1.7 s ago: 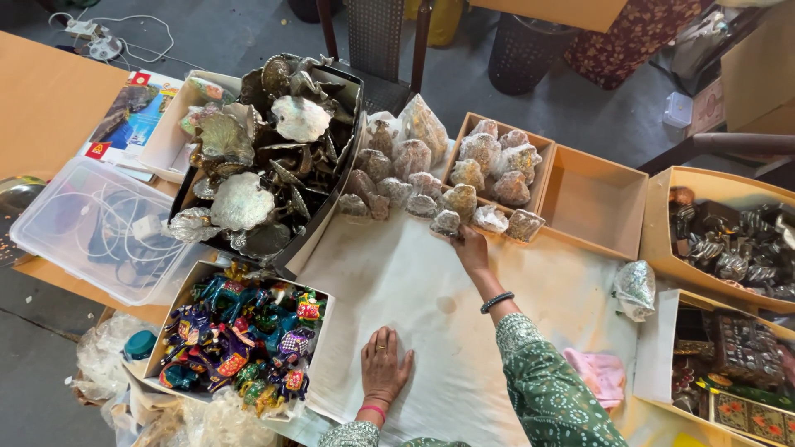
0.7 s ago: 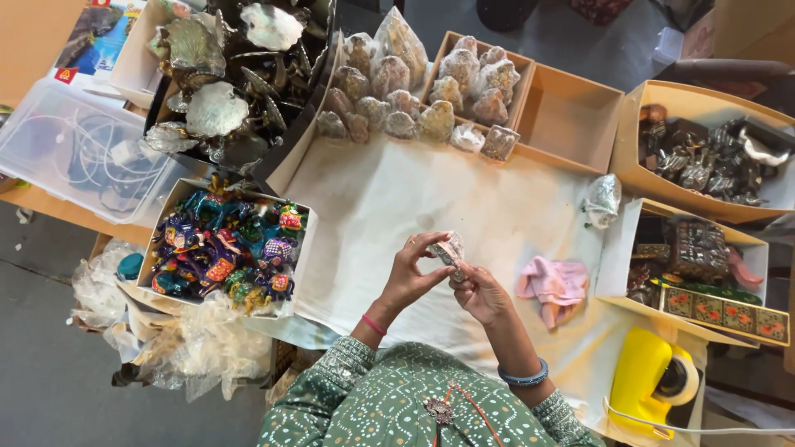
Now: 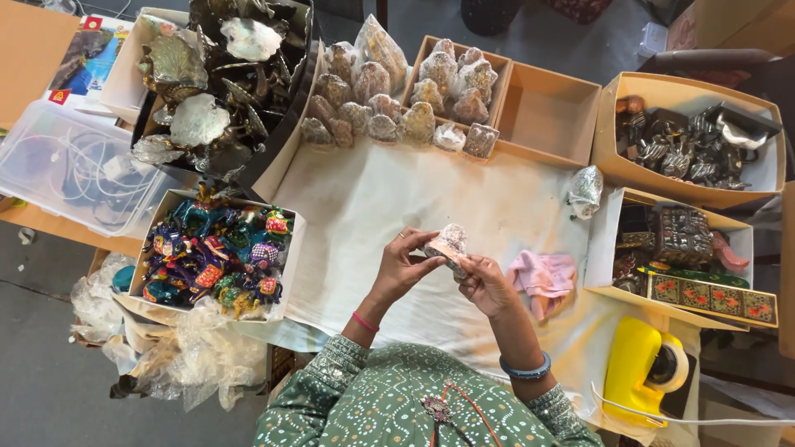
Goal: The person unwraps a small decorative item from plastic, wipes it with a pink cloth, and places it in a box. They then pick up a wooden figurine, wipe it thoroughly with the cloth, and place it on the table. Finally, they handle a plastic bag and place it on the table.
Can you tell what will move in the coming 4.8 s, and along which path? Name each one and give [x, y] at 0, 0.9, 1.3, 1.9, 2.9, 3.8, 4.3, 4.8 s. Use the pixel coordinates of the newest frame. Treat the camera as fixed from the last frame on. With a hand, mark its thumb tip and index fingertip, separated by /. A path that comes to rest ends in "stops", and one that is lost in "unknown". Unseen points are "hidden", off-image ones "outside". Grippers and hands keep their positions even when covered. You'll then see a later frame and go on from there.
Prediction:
small plastic-wrapped figurine: [448, 245] [444, 248] [443, 245] [440, 241] [442, 248] [445, 254] [441, 249] [436, 230]
left hand: [443, 259]/[441, 232] [442, 261]/[440, 248] [441, 262]/[437, 251] [441, 262]/[437, 249] [442, 262]/[438, 254] [431, 253]/[436, 255] [447, 265]/[435, 261] [434, 262]/[429, 245]
right hand: [468, 260]/[460, 263] [465, 266]/[461, 251] [460, 264]/[458, 254] [452, 261]/[454, 253] [458, 266]/[460, 255] [465, 271]/[462, 255] [458, 270]/[457, 258] [461, 245]/[451, 237]

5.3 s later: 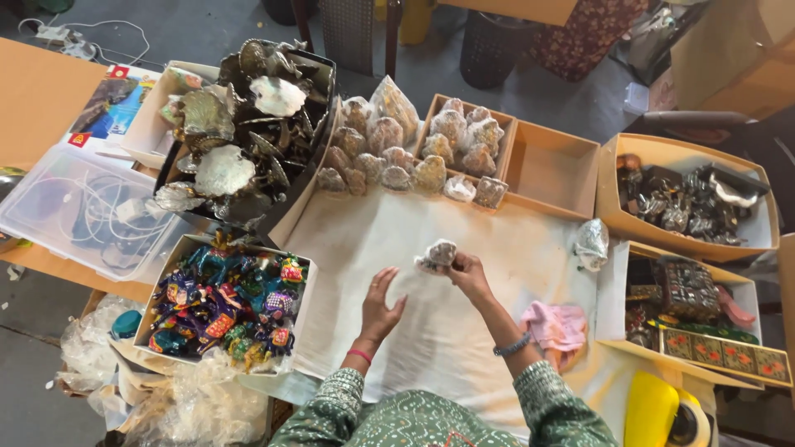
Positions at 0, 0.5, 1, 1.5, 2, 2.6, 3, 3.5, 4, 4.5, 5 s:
small plastic-wrapped figurine: [439, 256] [420, 199] stops
left hand: [406, 296]/[396, 268] [395, 299]/[380, 278] stops
right hand: [440, 267]/[441, 266] [423, 207]/[427, 203] [426, 216]/[429, 204] [425, 215]/[430, 206] [436, 218]/[438, 212] [457, 193]/[453, 188] [471, 184]/[468, 175] [471, 178]/[467, 171] [478, 177]/[478, 161] [465, 247]/[469, 234] [460, 212]/[474, 192]

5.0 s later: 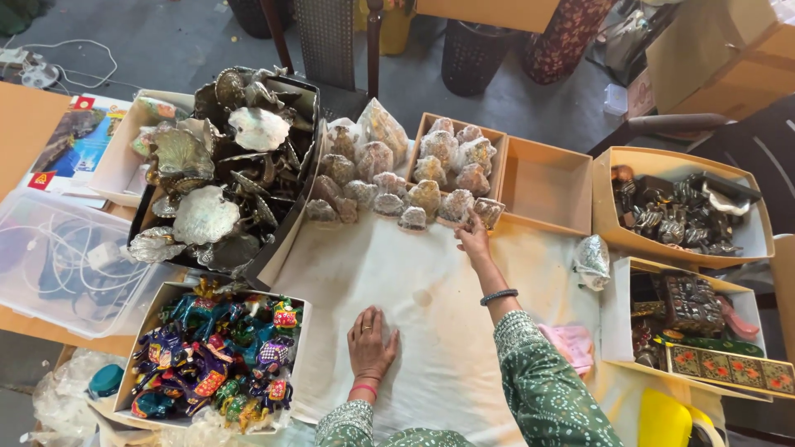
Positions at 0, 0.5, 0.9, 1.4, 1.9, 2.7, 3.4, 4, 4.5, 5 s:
left hand: [396, 332]/[379, 309] [396, 331]/[379, 310] [397, 331]/[380, 309] [396, 328]/[381, 309] [461, 337]/[460, 340] [453, 334]/[454, 346] [449, 337]/[450, 351] [441, 339]/[442, 355] stops
right hand: [456, 230]/[469, 208] [448, 227]/[470, 206] [458, 251]/[458, 240] [525, 341]/[528, 335] [546, 363]/[543, 354] [720, 307]/[721, 303] [738, 241]/[738, 240] [623, 211]/[624, 204] [621, 214]/[615, 216] [625, 206]/[624, 202]

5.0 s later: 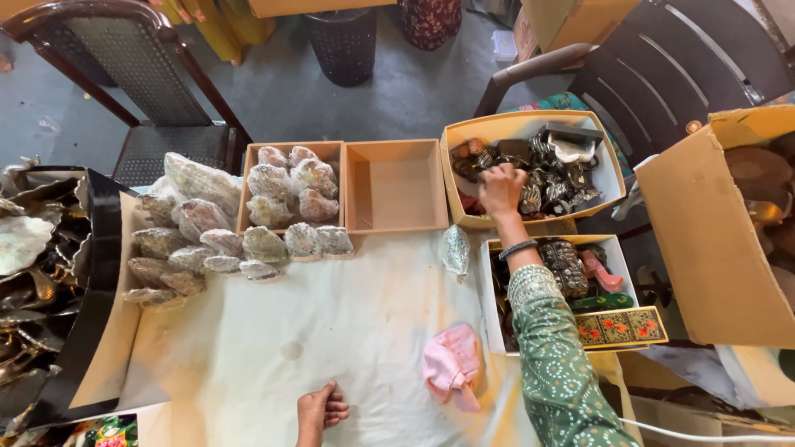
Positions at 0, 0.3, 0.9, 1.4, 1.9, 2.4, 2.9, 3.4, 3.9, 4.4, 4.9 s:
small wooden seated Buddha figurine: [468, 201] [466, 197] [493, 160] [411, 283] [390, 345] [390, 345] [390, 345] [390, 345] [390, 345] [383, 343] [389, 340]
carved wooden deity figurine on base: hidden hidden [472, 201] [472, 201] [472, 201] [472, 201] [473, 176] [481, 203] [363, 346] [343, 360] [345, 356]
left hand: [333, 383]/[339, 399] [334, 380]/[340, 397] [331, 382]/[337, 398] [333, 378]/[340, 391] [331, 378]/[339, 392] [335, 382]/[341, 399] [335, 384]/[342, 399] [333, 382]/[341, 396] [332, 366]/[345, 378] [327, 375]/[337, 379] [338, 381]/[336, 372]
right hand: [484, 182]/[482, 178] [464, 210]/[470, 197] [494, 168]/[498, 160] [419, 290]/[419, 281] [461, 204]/[464, 200] [489, 188]/[489, 191] [492, 173]/[497, 169] [511, 198]/[518, 193] [379, 343]/[381, 336] [390, 346]/[393, 339] [387, 352]/[397, 329]

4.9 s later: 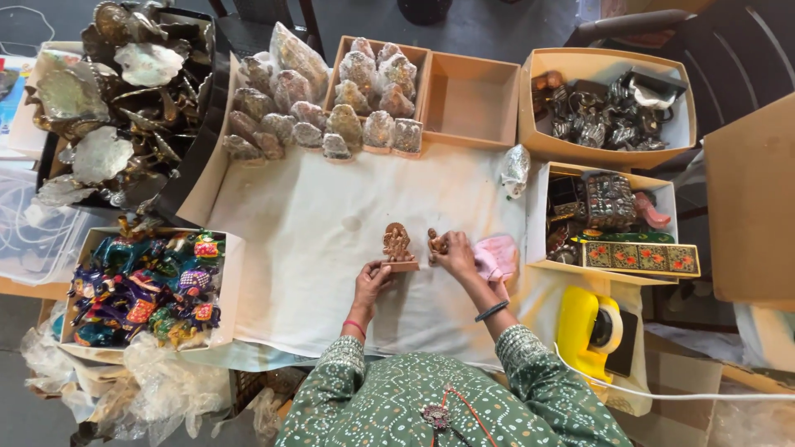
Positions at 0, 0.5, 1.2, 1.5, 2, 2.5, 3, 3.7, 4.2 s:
pink cloth: [496, 258] [496, 258] [496, 258] [496, 258] [496, 258] [484, 261] [398, 239] [396, 237] [406, 238]
small wooden seated Buddha figurine: [436, 246] [437, 252] [550, 224] [559, 222] [567, 226] stops
left hand: [388, 267]/[385, 262] [390, 269]/[387, 261] [389, 270]/[385, 261] [391, 269]/[388, 261] [391, 268]/[389, 261] [395, 263]/[390, 253] stops
right hand: [431, 257]/[443, 239] [437, 268]/[441, 250] [558, 216]/[573, 212] [567, 209]/[583, 202] [571, 237]/[576, 233] [477, 281]/[484, 258] [404, 255]/[403, 234] [408, 256]/[398, 247] [417, 255]/[409, 250]

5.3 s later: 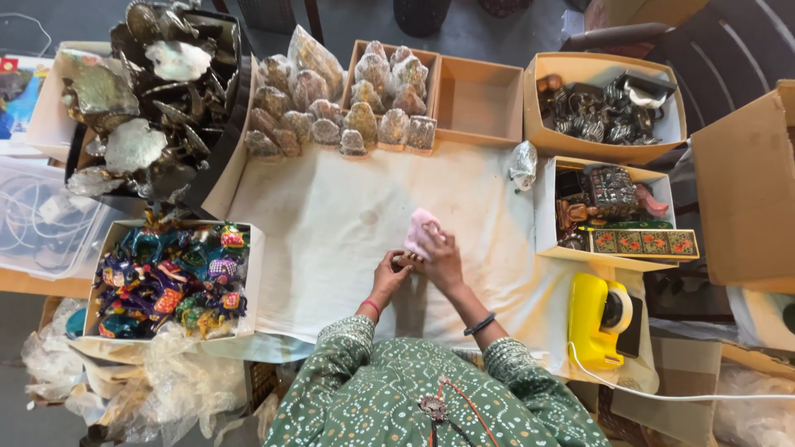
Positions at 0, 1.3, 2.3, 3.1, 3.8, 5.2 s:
pink cloth: [422, 232] [439, 256] [451, 237] [419, 234] [433, 221] [412, 250]
right hand: [423, 253]/[422, 233] [449, 263]/[441, 252] [462, 248]/[454, 237] [413, 264]/[408, 254] [435, 241]/[423, 226] [423, 272]/[409, 260]

